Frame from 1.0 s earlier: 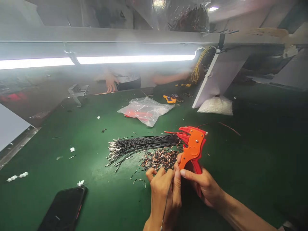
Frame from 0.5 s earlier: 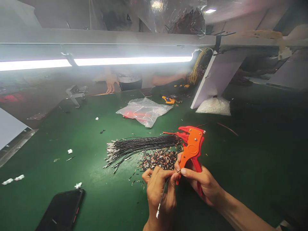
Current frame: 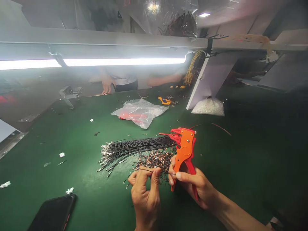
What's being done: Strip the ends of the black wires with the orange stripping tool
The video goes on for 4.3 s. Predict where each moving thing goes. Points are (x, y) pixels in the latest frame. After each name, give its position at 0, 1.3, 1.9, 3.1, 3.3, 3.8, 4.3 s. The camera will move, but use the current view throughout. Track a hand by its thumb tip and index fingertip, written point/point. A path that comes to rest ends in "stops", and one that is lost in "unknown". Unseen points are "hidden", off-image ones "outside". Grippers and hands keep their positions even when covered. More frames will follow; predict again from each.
orange wire stripping tool: (185, 150) (171, 180) (174, 176) (173, 179) (171, 177) (171, 180) (171, 181)
single black wire: (155, 171) (124, 165) (128, 165) (129, 170) (129, 169) (127, 172) (124, 173)
left hand: (156, 171)/(159, 180) (126, 166)/(127, 168) (131, 164)/(134, 172) (143, 166)/(142, 176) (142, 165)/(139, 175) (144, 164)/(141, 175) (143, 165)/(138, 178)
right hand: (176, 176)/(173, 168) outside/(169, 214) (181, 220)/(171, 209) (185, 221)/(172, 216) (184, 218)/(168, 211) (180, 227)/(170, 215) (177, 224)/(172, 216)

